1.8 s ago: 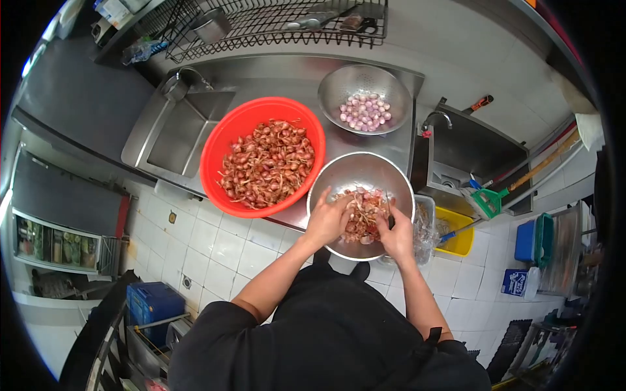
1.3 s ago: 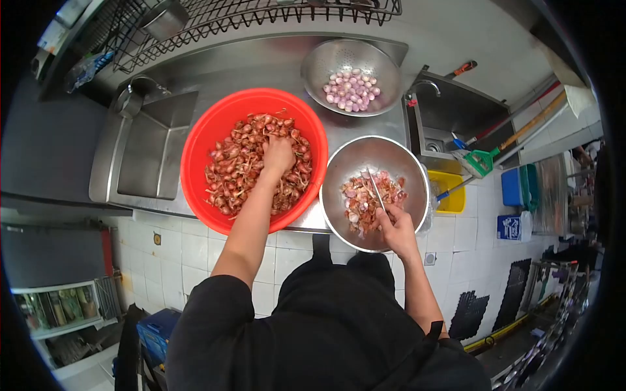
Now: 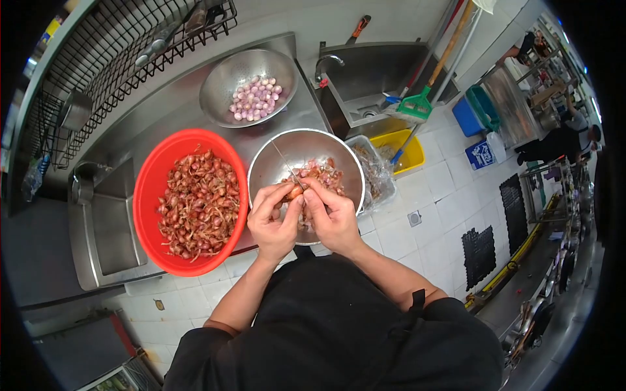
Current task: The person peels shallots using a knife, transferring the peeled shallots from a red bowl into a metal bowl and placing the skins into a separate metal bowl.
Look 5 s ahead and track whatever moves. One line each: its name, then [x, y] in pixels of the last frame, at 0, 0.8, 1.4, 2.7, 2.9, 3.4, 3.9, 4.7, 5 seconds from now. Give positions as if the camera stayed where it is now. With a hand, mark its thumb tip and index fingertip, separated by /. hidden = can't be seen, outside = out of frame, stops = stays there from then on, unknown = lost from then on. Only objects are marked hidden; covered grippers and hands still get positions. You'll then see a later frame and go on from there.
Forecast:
small kitchen knife: [291, 172] [319, 164] [288, 186] [279, 187] [283, 180] [290, 181] [311, 181] [323, 190] [334, 171]
shallot: [295, 193] [284, 183] [286, 193] [280, 184] [281, 187] [279, 186] [282, 181] [317, 184] [330, 179]
left hand: [295, 197]/[289, 182] [275, 181]/[285, 167] [285, 190]/[283, 174] [277, 189]/[280, 169] [283, 190]/[281, 169] [277, 190]/[276, 168] [276, 184]/[277, 168] [318, 189]/[308, 175] [334, 186]/[323, 169]
right hand: [307, 192]/[300, 179] [328, 173]/[316, 170] [301, 204]/[296, 178] [296, 202]/[290, 177] [302, 196]/[295, 172] [301, 196]/[290, 178] [314, 184]/[307, 170] [345, 196]/[330, 176] [356, 182]/[343, 165]

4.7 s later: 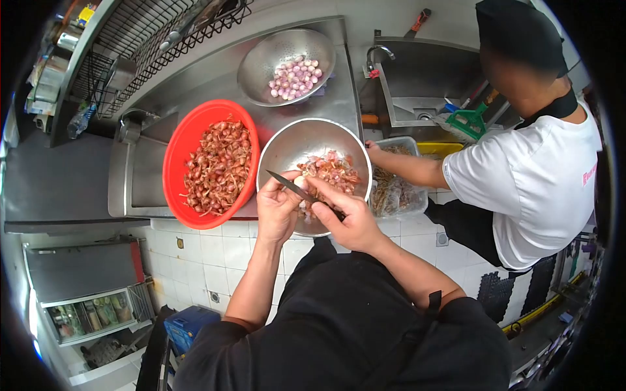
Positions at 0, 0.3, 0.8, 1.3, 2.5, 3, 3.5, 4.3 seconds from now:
small kitchen knife: [298, 191] [309, 177] [317, 154] [332, 184] [269, 182] [269, 179] [277, 169] [283, 173]
shallot: [300, 183] [307, 183] [260, 97] hidden hidden hidden hidden hidden
shallot: hidden hidden hidden hidden [256, 162] [266, 174] [280, 173] [271, 173]
left hand: [300, 188]/[295, 171] [309, 191]/[301, 171] [256, 95]/[252, 87] [225, 145]/[225, 142] [250, 169]/[253, 150] [266, 180]/[261, 170] [277, 183]/[269, 169] [267, 178]/[266, 163]
right hand: [318, 203]/[312, 179] [330, 194]/[322, 172] [325, 171]/[320, 162] [320, 187]/[329, 184] [284, 198]/[284, 171] [283, 194]/[281, 165] [290, 190]/[293, 164] [290, 176]/[278, 171]

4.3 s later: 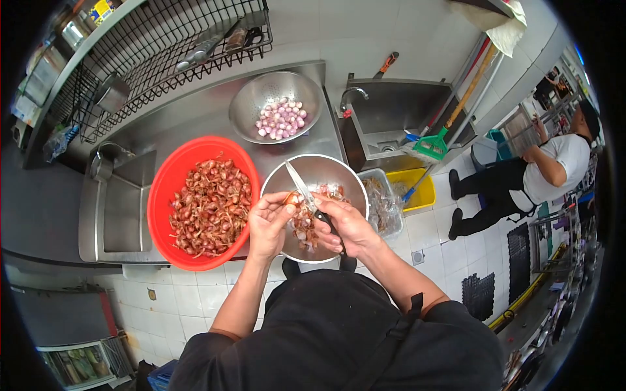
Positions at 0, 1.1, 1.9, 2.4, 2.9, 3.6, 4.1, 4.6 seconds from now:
small kitchen knife: [309, 197] [324, 186] [295, 200] [300, 185] [313, 195] [292, 198] stops
shallot: [295, 199] [284, 196] [291, 204] [294, 195] [283, 194] [293, 200] stops
left hand: [291, 205]/[287, 191] [278, 198]/[281, 185] [291, 203]/[284, 193] [284, 197]/[286, 184] [272, 191]/[281, 181] [290, 202]/[291, 187] stops
right hand: [319, 199]/[303, 197] [330, 195]/[321, 186] [307, 215]/[304, 189] [313, 196]/[302, 186] [325, 199]/[320, 193] [309, 213]/[302, 193] [313, 215]/[309, 196] [310, 216]/[302, 193]

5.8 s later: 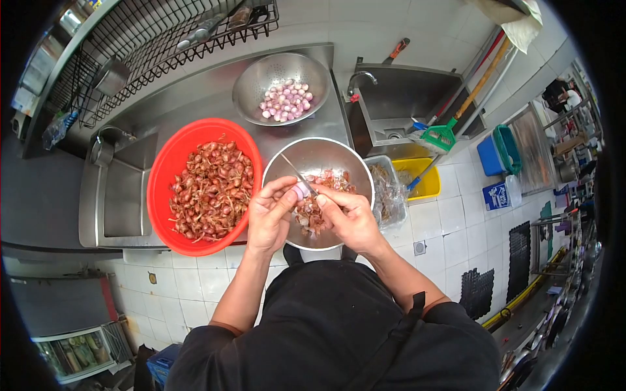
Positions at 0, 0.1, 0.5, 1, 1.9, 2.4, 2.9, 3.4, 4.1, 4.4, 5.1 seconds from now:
small kitchen knife: [304, 181] [308, 179] [311, 180] [330, 169] [315, 192] [302, 207] [309, 200] [317, 195] [288, 186] [288, 184] [293, 188]
shallot: [298, 193] [299, 193] [297, 192] [291, 187] [291, 185] [294, 208] [307, 207] [294, 198] [300, 192] [303, 193] [298, 194]
left hand: [289, 193]/[293, 176] [293, 194]/[294, 174] [289, 192]/[296, 178] [282, 180]/[293, 177] [289, 184]/[291, 177] [294, 202]/[294, 192] [306, 207]/[306, 200] [286, 200]/[287, 188] [293, 197]/[292, 182] [296, 196]/[297, 183] [292, 197]/[292, 186]
right hand: [320, 201]/[308, 189] [324, 197]/[314, 185] [325, 202]/[316, 191] [344, 185]/[340, 172] [331, 200]/[330, 197] [317, 216]/[310, 193] [322, 213]/[313, 198] [330, 202]/[323, 194] [312, 208]/[316, 197] [315, 206]/[322, 203] [314, 203]/[304, 180]

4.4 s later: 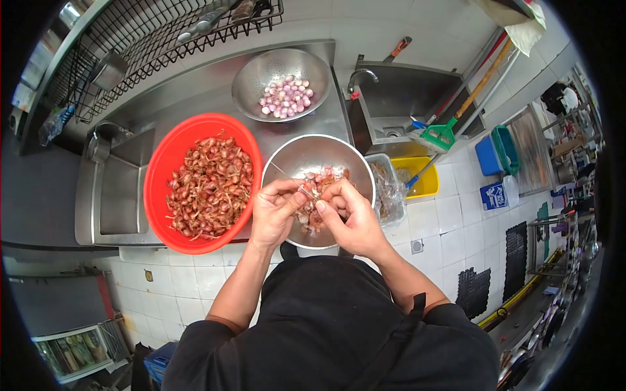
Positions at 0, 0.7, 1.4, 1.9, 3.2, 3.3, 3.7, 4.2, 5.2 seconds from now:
small kitchen knife: [291, 181] [297, 185] [311, 176] [328, 187] [326, 173] [330, 173] [345, 195] [329, 198] [295, 193]
shallot: [306, 191] [301, 192] [294, 189] [296, 187] [287, 174] [262, 128] hidden hidden hidden
left hand: [299, 194]/[300, 181] [296, 195]/[295, 183] [282, 188]/[290, 176] [287, 192]/[289, 176] [279, 174]/[280, 164] [257, 130]/[259, 122] [243, 123]/[236, 117] [241, 180]/[246, 171] [291, 198]/[286, 185]
right hand: [319, 204]/[326, 200] [319, 201]/[308, 178] [324, 191]/[311, 179] [334, 193]/[325, 171] [339, 192]/[332, 182] [337, 192]/[329, 188] [334, 198]/[338, 190] [325, 203]/[326, 198] [309, 206]/[302, 178]

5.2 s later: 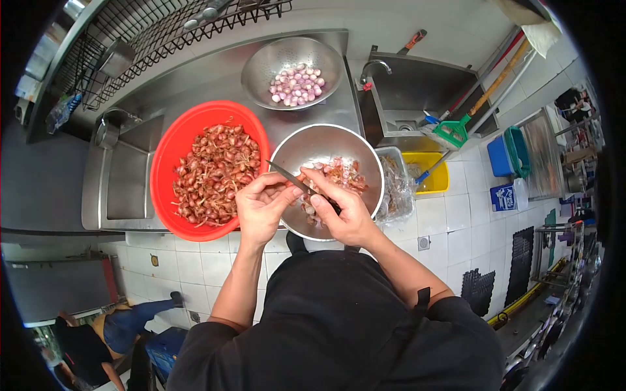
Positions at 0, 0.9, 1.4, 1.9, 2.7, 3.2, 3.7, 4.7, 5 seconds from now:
small kitchen knife: [299, 184] [320, 174] [299, 183] [316, 166] [295, 194] [295, 186] [295, 189] [308, 184] [310, 169]
shallot: [298, 184] [286, 176] [298, 184] [298, 176] [290, 184] [296, 188] [289, 180] [295, 187] [295, 187]
left hand: [295, 188]/[291, 175] [274, 174]/[281, 158] [298, 189]/[289, 174] [293, 186]/[286, 167] [291, 191]/[284, 171] [292, 192]/[285, 175] [287, 189]/[284, 167] [293, 191]/[290, 170] [288, 187]/[293, 167]
right hand: [313, 198]/[307, 168] [333, 191]/[332, 177] [314, 201]/[307, 176] [327, 183]/[318, 173] [310, 210]/[303, 179] [313, 203]/[304, 180] [315, 204]/[305, 179] [315, 196]/[304, 173] [326, 189]/[313, 170]

